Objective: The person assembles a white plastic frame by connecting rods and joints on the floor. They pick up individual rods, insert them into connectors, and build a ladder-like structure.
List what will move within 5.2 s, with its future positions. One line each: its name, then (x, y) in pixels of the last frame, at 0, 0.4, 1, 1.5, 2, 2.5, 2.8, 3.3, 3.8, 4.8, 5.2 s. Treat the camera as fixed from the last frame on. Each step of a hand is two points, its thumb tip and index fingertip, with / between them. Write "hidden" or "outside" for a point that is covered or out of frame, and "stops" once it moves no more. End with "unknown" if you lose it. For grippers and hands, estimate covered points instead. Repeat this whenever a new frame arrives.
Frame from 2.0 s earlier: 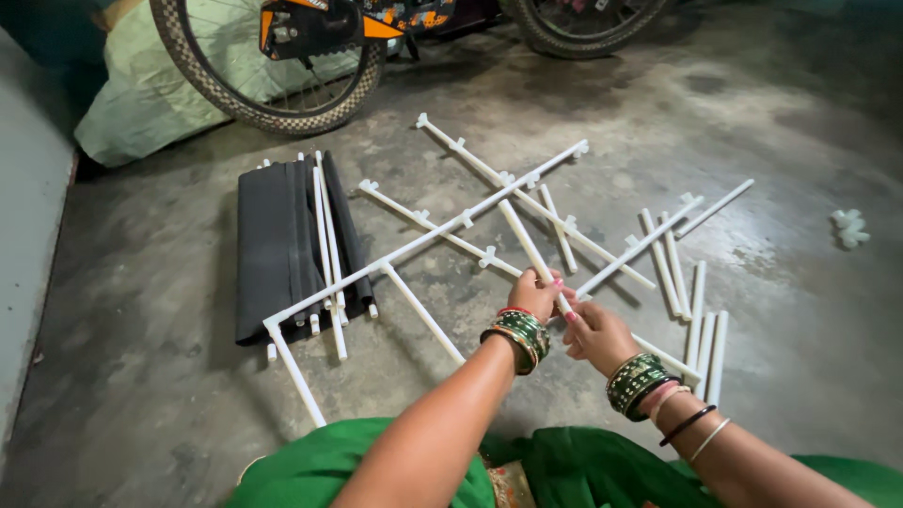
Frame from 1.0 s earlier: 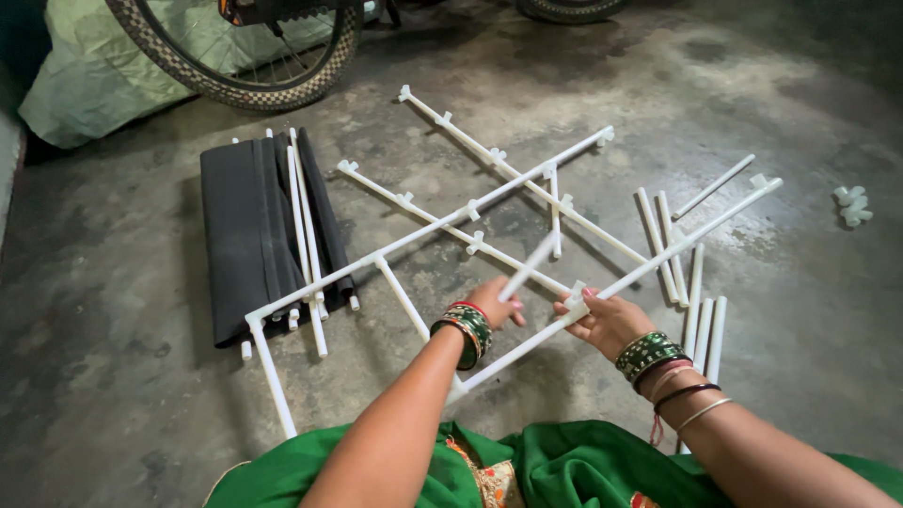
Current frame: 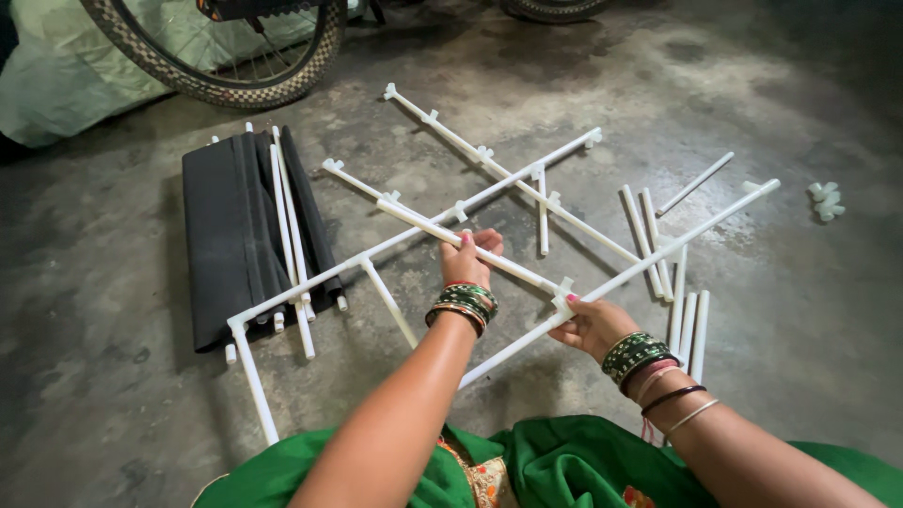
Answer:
white plastic ladder-like frame: (459, 209) (463, 205) (461, 214) (460, 219) (464, 219) (462, 215) (466, 216) (475, 216) (479, 205) (474, 202) (462, 189)
short white plastic rod: (467, 247) (482, 257) (493, 261) (506, 255) (521, 266) (531, 265) (531, 269) (528, 275) (528, 276) (523, 279) (519, 264)
left hand: (465, 233)/(468, 231) (488, 249)/(489, 250) (497, 251)/(503, 254) (517, 254)/(517, 256) (522, 279)/(533, 271) (452, 224)/(454, 219) (464, 215)/(458, 222) (488, 211)/(473, 232) (488, 206)/(474, 211) (478, 198)/(475, 200) (466, 188)/(464, 189)
right hand: (571, 299)/(562, 303) (574, 299)/(564, 302) (571, 305)/(554, 303) (571, 307)/(561, 305) (585, 277)/(599, 274) (514, 246)/(507, 246) (508, 244)/(501, 246) (508, 255)/(501, 256) (510, 257)/(503, 263) (583, 265)/(590, 258) (613, 294)/(587, 298)

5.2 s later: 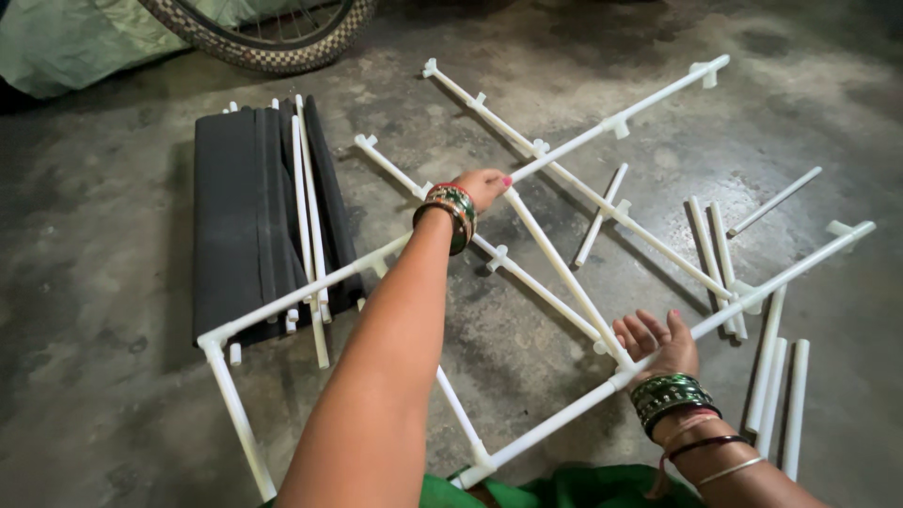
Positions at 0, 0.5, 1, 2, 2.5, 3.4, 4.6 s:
white plastic ladder-like frame: (505, 182) (502, 185) (497, 200) (486, 156) (426, 194) (420, 223) (421, 220)
short white plastic rod: (566, 275) (566, 279) (569, 285) (531, 258) (463, 291) (453, 293) (454, 298)
short white plastic rod: (772, 394) (772, 394) (772, 394) (772, 394) (772, 394) (772, 394) (740, 416)
left hand: (511, 181)/(506, 181) (513, 190)/(501, 189) (503, 221)/(488, 193) (389, 185)/(398, 182) (333, 217)/(338, 221) (559, 282)/(563, 275) (606, 325)/(616, 315)
right hand: (676, 321)/(642, 322) (687, 319)/(670, 328) (698, 306)/(666, 325) (671, 313)/(640, 316) (589, 337)/(573, 347) (628, 330)/(615, 334) (727, 393)/(768, 375)

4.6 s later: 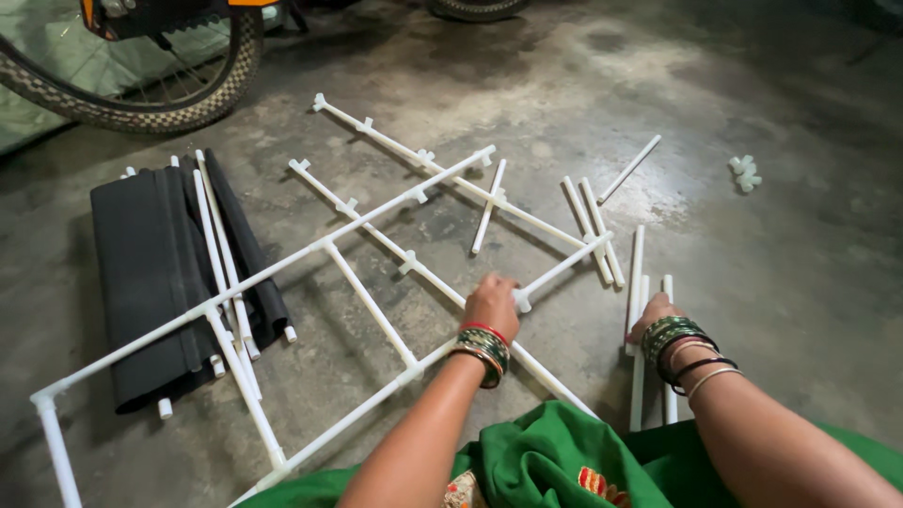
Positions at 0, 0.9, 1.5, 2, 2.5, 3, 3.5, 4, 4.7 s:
short white plastic rod: (639, 353) (535, 236) (518, 249) (526, 264) (523, 258) (520, 253) (457, 258) (444, 271) (437, 264)
left hand: (510, 300)/(516, 289) (501, 275)/(503, 257) (493, 294)/(498, 290) (506, 305)/(501, 302) (506, 300)/(500, 304) (505, 297)/(507, 298) (453, 271)/(448, 266) (442, 276)/(435, 274) (436, 269)/(430, 267)
right hand: (628, 337)/(656, 314) (572, 267)/(565, 266) (525, 289)/(519, 295) (537, 279)/(529, 282) (535, 279)/(531, 282) (536, 273)/(523, 276) (528, 270)/(524, 279) stops

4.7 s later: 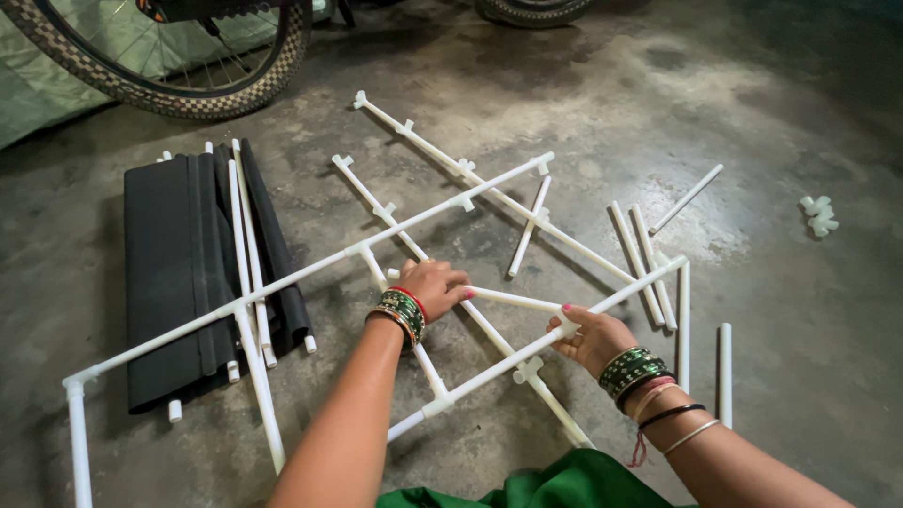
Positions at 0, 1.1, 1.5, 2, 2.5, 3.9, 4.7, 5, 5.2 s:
white plastic ladder-like frame: (361, 247) (371, 253) (366, 255) (368, 292) (352, 292) (349, 300) (359, 297) stops
short white plastic rod: (404, 323) (413, 334) (411, 339) (423, 367) (406, 365) (400, 373) (410, 387) (410, 393) (412, 394)
short white plastic rod: (477, 292) (494, 274) (504, 260) (500, 279) (496, 256) (505, 279) (529, 300) (534, 314) (529, 316)
left hand: (472, 293)/(464, 289) (494, 257)/(479, 268) (502, 239)/(487, 253) (506, 259)/(488, 272) (448, 217)/(470, 223) (468, 245)/(493, 247) (451, 246)/(460, 235) (461, 232)/(458, 224) (471, 228)/(467, 223)
right hand: (569, 307)/(566, 311) (564, 295)/(565, 307) (559, 293)/(546, 314) (562, 297)/(553, 316) (557, 295)/(541, 313) (596, 283)/(644, 292) (525, 303)/(524, 284) (529, 318)/(529, 300) (525, 319)/(524, 300)

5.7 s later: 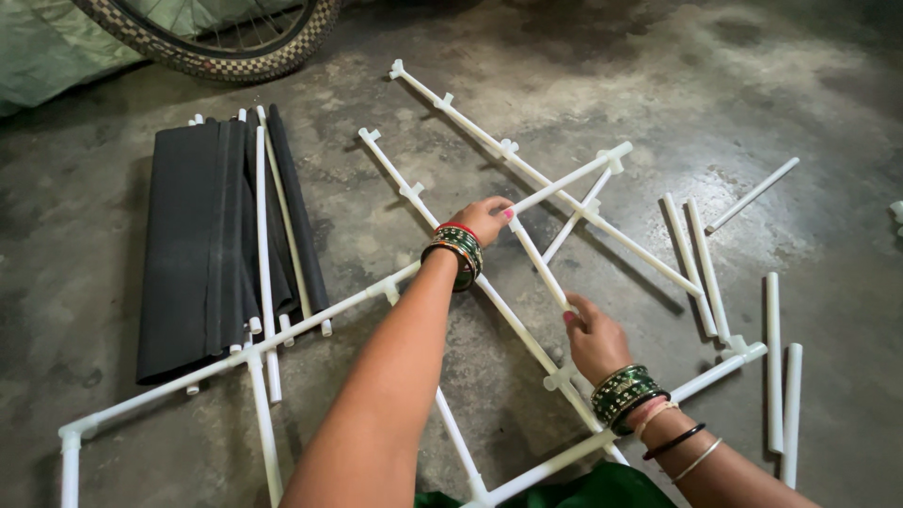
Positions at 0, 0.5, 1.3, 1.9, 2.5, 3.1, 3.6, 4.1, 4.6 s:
white plastic ladder-like frame: (388, 284) (384, 284) (388, 285) (386, 287) (386, 288) (390, 282) (364, 270) (358, 271) (366, 276)
short white plastic rod: (436, 388) (433, 390) (434, 394) (432, 392) (432, 393) (440, 393) (423, 373) (417, 378) (426, 380)
short white plastic rod: (567, 308) (565, 308) (569, 312) (566, 309) (567, 311) (574, 310) (554, 281) (539, 271) (544, 274)
left hand: (511, 213)/(511, 209) (507, 210)/(504, 207) (515, 214)/(513, 215) (509, 209)/(506, 209) (516, 212)/(511, 209) (524, 210)/(521, 208) (492, 183)/(490, 182) (471, 179)/(471, 183) (478, 186)/(472, 184)
right hand: (568, 316)/(569, 296) (563, 311)/(565, 292) (567, 306)/(549, 305) (560, 308)/(548, 307) (561, 308)/(550, 305) (570, 302)/(550, 303) (639, 275)/(637, 271) (686, 296)/(644, 305) (691, 294)/(658, 317)

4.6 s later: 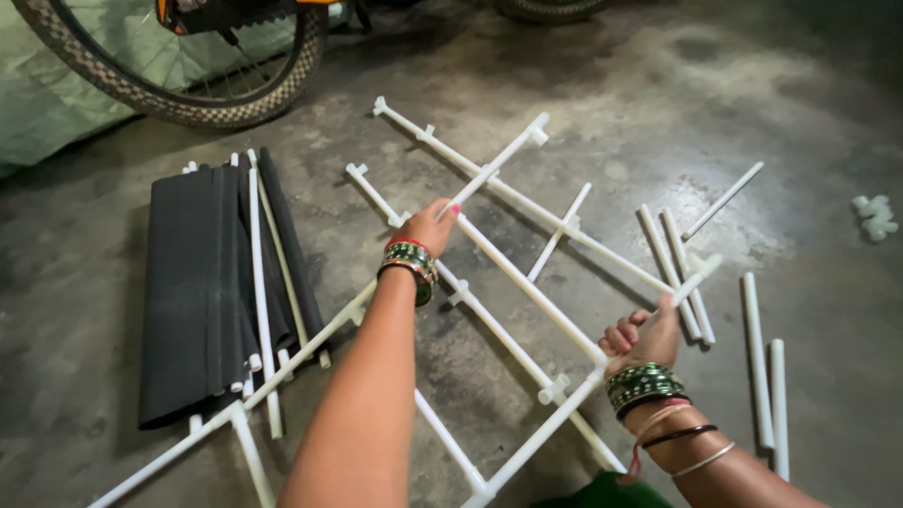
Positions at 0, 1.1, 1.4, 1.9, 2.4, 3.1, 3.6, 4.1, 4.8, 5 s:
white plastic ladder-like frame: (356, 303) (322, 348) (329, 342) (329, 338) (332, 336) (328, 325) (328, 330) (323, 333) stops
short white plastic rod: (420, 402) (376, 440) (379, 432) (379, 426) (381, 422) (367, 409) (368, 423) (360, 430) (356, 431) (358, 437)
short white plastic rod: (529, 288) (489, 333) (493, 327) (488, 318) (491, 314) (484, 315) (486, 317) (479, 325) (475, 325) (482, 339)
short white plastic rod: (758, 360) (758, 360) (758, 360) (746, 364) (590, 292) (535, 287) (575, 263) (589, 255) (591, 258) (598, 264)
left hand: (458, 208)/(452, 206) (581, 358)/(575, 331) (589, 378)/(583, 353) (587, 375)/(584, 351) (606, 322)/(597, 316) (558, 302)/(556, 301) (607, 276)/(597, 271) (615, 271)/(604, 267) (623, 284)/(611, 278) (627, 292)/(621, 288)
right hand: (670, 296)/(641, 321) (683, 342)/(691, 349) (735, 399)/(767, 396) (742, 392)/(758, 389) (614, 362)/(604, 346) (662, 328)/(659, 309) (670, 308)/(662, 300) (661, 314)/(656, 307) (652, 317)/(651, 310) (659, 310)/(659, 317)

